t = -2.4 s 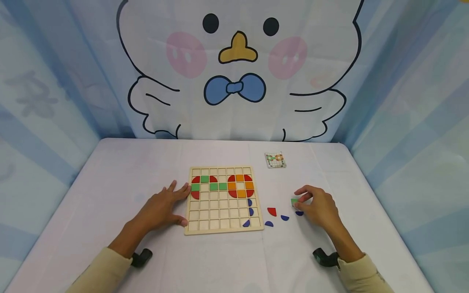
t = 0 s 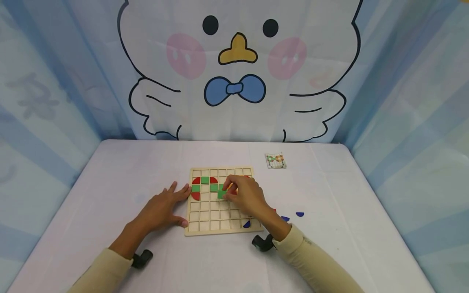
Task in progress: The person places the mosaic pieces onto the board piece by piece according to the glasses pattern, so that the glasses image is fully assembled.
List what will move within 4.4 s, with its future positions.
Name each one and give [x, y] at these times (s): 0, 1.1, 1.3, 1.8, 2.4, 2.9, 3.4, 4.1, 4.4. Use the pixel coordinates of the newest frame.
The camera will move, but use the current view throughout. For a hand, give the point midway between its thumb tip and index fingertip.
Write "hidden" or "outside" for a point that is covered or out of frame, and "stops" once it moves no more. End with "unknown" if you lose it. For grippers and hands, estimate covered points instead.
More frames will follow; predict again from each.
green square tile: [221, 195] [203, 196] stops
right hand: [225, 193] [207, 194] [207, 194] [207, 194] [220, 193] [246, 193] [266, 198] [271, 210] [270, 211]

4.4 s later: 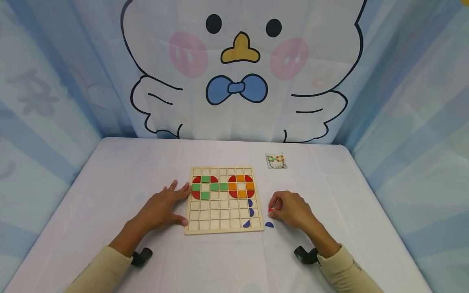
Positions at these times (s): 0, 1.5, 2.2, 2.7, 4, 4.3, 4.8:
red quarter-circle tile: [272, 210] [242, 205] [241, 203] [239, 207] [242, 209] [239, 206] [220, 200]
right hand: [271, 211] [246, 205] [240, 203] [240, 207] [242, 208] [239, 207] [223, 198]

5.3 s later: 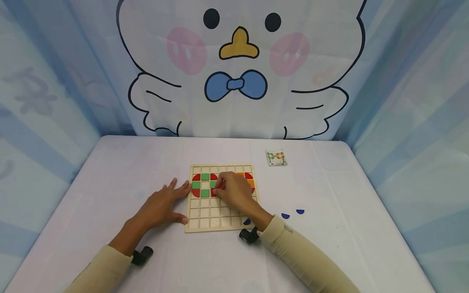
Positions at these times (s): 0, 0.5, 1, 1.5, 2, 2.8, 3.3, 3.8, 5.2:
blue semicircle tile: hidden hidden hidden [269, 222] [267, 222] [267, 220] [260, 206] [232, 201] [198, 204]
right hand: [217, 190] [217, 191] [234, 191] [263, 195] [271, 216] [270, 219] [261, 204] [232, 199] [199, 200]

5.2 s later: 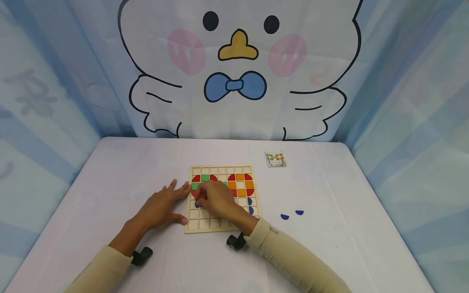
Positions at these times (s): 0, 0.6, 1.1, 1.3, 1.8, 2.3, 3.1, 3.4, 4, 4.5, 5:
blue semicircle tile: [284, 216] [284, 216] hidden hidden hidden [280, 214] [245, 207] [233, 207] [206, 209] [196, 213] [196, 214]
right hand: [198, 200] [224, 199] [256, 200] [267, 201] [282, 212] [279, 214] [245, 209] [233, 208] [206, 210] [197, 210] [197, 210]

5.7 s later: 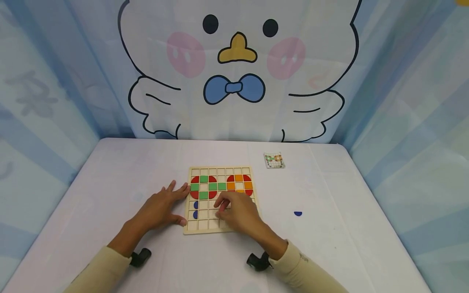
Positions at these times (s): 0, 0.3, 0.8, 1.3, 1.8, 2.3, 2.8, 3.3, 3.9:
blue semicircle tile: [298, 213] [298, 213] [296, 213] [295, 213] [291, 214] [250, 212] [209, 218] [200, 227] [200, 224]
right hand: [217, 210] [238, 209] [281, 205] [296, 209] [290, 216] [251, 213] [211, 217] [201, 222] [201, 222]

